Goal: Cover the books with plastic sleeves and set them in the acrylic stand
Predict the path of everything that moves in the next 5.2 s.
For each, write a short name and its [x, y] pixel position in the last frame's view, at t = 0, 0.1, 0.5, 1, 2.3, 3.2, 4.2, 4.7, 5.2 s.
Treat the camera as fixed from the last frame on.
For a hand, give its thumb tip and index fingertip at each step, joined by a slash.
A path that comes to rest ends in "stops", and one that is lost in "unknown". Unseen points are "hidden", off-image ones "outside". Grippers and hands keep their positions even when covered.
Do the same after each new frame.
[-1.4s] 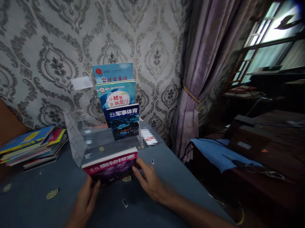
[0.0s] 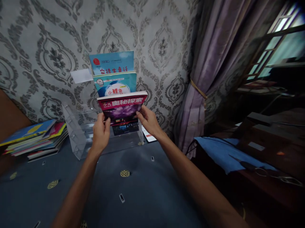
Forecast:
magenta book with purple starburst cover: [123, 111] [124, 109] [125, 113] [123, 117] stops
left hand: [110, 118]/[110, 115] [110, 118]/[111, 115] [111, 120]/[112, 118] [111, 121]/[110, 120] [110, 123]/[111, 124] [110, 123]/[108, 113] [112, 123]/[110, 118] stops

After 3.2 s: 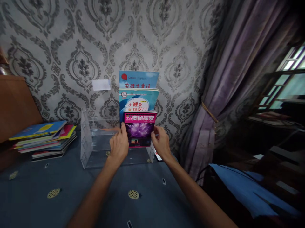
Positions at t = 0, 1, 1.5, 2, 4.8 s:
left hand: [123, 134]/[122, 123] [125, 134]/[123, 129] stops
right hand: [153, 132]/[150, 127] [153, 132]/[150, 128] [155, 131]/[151, 126] [156, 130]/[153, 126] [108, 196]/[109, 197]

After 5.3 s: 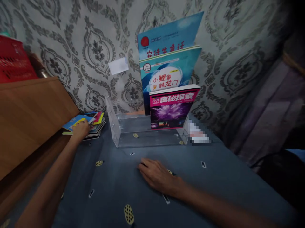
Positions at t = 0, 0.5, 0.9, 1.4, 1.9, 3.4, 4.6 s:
blue book with yellow heart: [79, 122] [73, 125] [93, 172] [94, 175] [120, 198] [156, 208] [156, 208]
left hand: [89, 125]/[87, 123] [76, 131]/[76, 128] [85, 178]/[88, 164] [91, 165]/[88, 156] [116, 181]/[113, 164] [133, 170]/[136, 158] [163, 170]/[172, 165]
right hand: [142, 171]/[140, 174] [142, 171]/[139, 173] [140, 171]/[139, 172] [139, 171]/[137, 172] [144, 160]/[138, 159] [150, 185]/[144, 169] [177, 157]/[166, 155]

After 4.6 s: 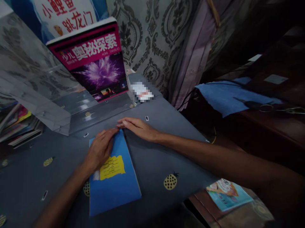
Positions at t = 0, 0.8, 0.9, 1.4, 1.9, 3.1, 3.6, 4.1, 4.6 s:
left hand: [113, 138]/[121, 130] [111, 141]/[123, 132] [111, 142]/[123, 132] [112, 141]/[124, 132] [115, 149]/[127, 141] [124, 212]/[142, 202] outside/[138, 211] outside/[108, 224] outside/[97, 211]
right hand: [121, 121]/[114, 123] [122, 122]/[115, 123] [123, 120]/[116, 122] [123, 121]/[116, 122] [122, 127]/[118, 131] [120, 135]/[116, 133] [135, 219]/[121, 208] [138, 222]/[125, 215] [137, 220]/[124, 215]

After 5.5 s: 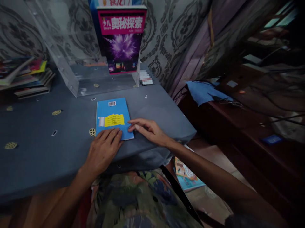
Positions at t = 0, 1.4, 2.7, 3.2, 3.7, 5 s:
blue book with yellow heart: [113, 120] [113, 120] [105, 116] [105, 117] [105, 118] [103, 119]
left hand: [122, 139]/[122, 132] [119, 139]/[123, 132] [117, 127]/[114, 118] [125, 126]/[124, 118] [123, 126]/[123, 119] [94, 111]/[94, 106]
right hand: [134, 125]/[126, 123] [134, 126]/[130, 130] [124, 101]/[128, 108] [133, 113]/[128, 115] [130, 116]/[125, 114] [126, 130]/[123, 126]

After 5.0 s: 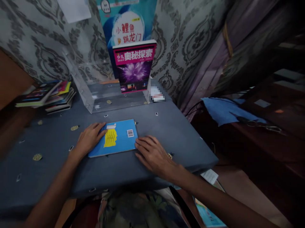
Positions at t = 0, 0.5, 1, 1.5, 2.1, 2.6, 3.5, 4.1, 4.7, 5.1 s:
blue book with yellow heart: [113, 137] [114, 177] [113, 188] [119, 140] [116, 146] [119, 147] [116, 143] stops
left hand: [105, 129]/[106, 124] [98, 171]/[102, 159] [83, 172]/[99, 168] unknown
right hand: [135, 152]/[132, 147] [137, 184]/[129, 159] [137, 176]/[131, 158] [136, 147]/[139, 156] [124, 151]/[131, 159] [143, 115]/[139, 115] [141, 119]/[136, 118] [140, 119]/[137, 119] [130, 147]/[125, 146] [127, 163]/[119, 161]

